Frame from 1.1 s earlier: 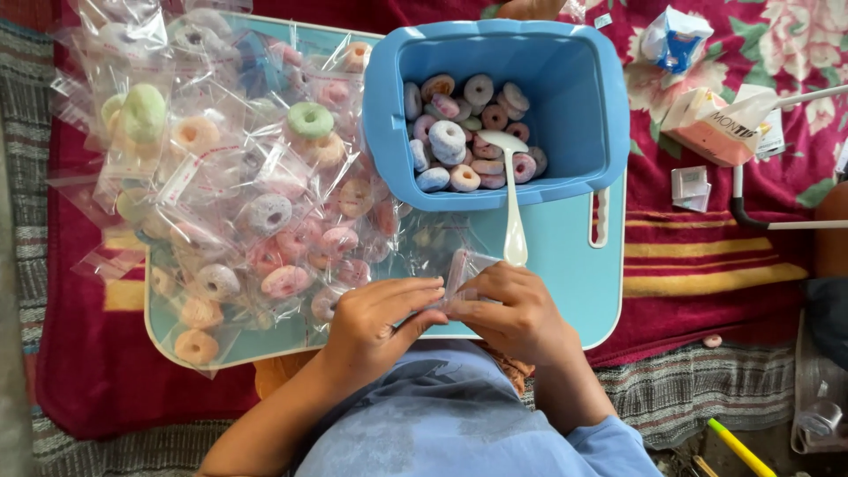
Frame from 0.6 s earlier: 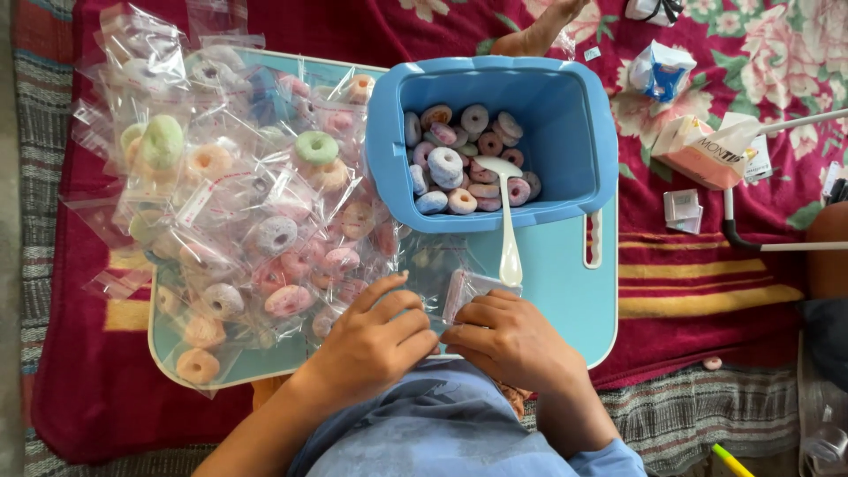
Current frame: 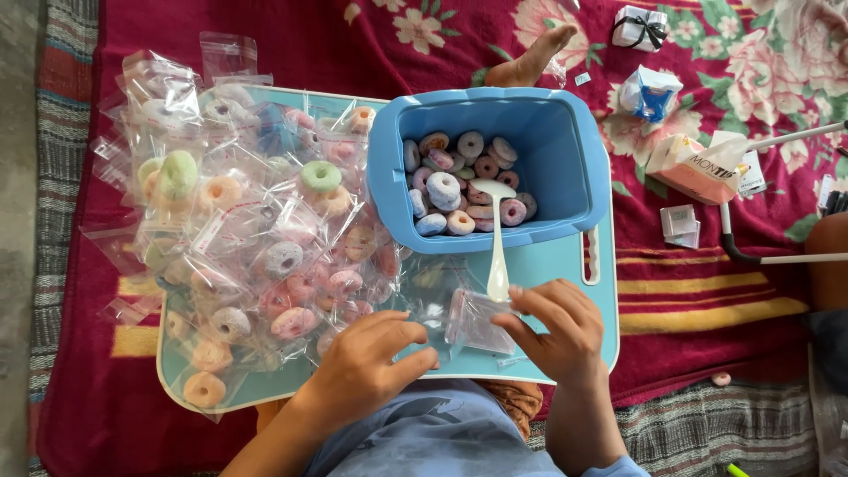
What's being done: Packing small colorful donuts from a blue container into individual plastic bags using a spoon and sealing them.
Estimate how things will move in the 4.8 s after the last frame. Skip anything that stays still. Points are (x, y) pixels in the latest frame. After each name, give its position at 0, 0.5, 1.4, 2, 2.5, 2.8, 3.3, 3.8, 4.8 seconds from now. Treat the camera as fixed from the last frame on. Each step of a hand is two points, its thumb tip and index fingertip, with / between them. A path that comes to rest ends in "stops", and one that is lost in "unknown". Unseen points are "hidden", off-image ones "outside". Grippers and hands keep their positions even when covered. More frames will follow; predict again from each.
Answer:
white plastic spoon: (497, 238) (522, 209) (553, 187) (592, 170) (591, 171) (583, 186) (582, 182) (577, 180) (532, 176)
pale purple powdered donut: (526, 204) (526, 204) (526, 204) (526, 204) (518, 173) (518, 178) (500, 187) (493, 176) (434, 156)
left hand: (429, 346)/(426, 354) (430, 341)/(417, 349) (428, 340)/(424, 343) (430, 344)/(415, 351) (432, 345)/(417, 352) (430, 345)/(419, 354) (431, 348)/(421, 354) (435, 344)/(423, 355) (422, 321)/(406, 322)
right hand: (492, 318)/(511, 294) (526, 236)/(535, 228) (568, 202)/(562, 198) (651, 155)/(652, 149) (638, 184)/(637, 178) (598, 219)/(600, 201) (638, 168)/(637, 159) (631, 174)/(645, 169) (587, 172)/(609, 179)

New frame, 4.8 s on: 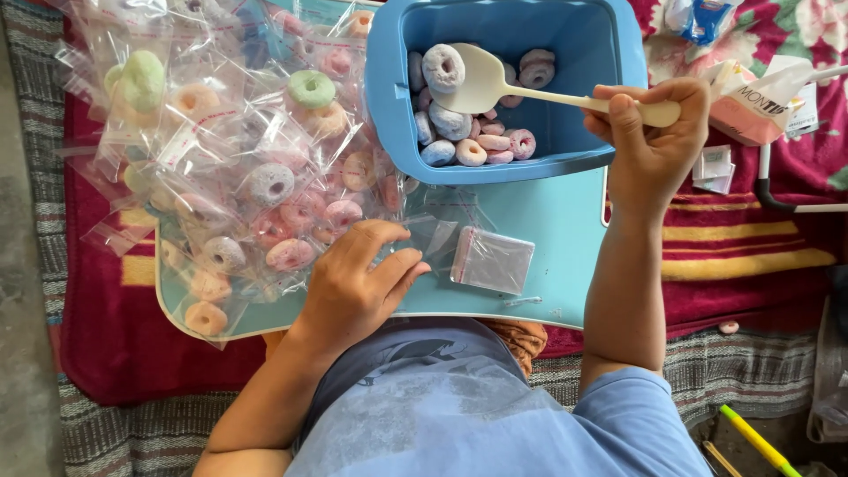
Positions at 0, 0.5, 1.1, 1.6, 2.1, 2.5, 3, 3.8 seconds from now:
white plastic spoon: (556, 98) (584, 156) (611, 155) (579, 128) stops
pale purple powdered donut: (444, 68) (436, 150) (426, 230) (432, 240) (449, 242) (462, 243) (454, 258) (448, 259)
small clear plastic bag: (427, 241) (424, 229) (425, 232) (432, 240) (452, 246) (462, 243) (456, 253) (456, 245)
left hand: (425, 257)/(407, 258) (428, 248)/(419, 248) (430, 262)/(426, 263) (439, 268)/(434, 264) (454, 281)/(449, 261) (455, 291)/(450, 260) (456, 279)/(449, 230) (451, 283)/(445, 242)
right hand: (624, 89)/(650, 99) (686, 136)/(712, 149) (689, 235)/(722, 239) (447, 319)/(448, 252) (438, 314)/(431, 258) (449, 267)/(438, 250) (457, 287)/(493, 245) (457, 268)/(486, 211)

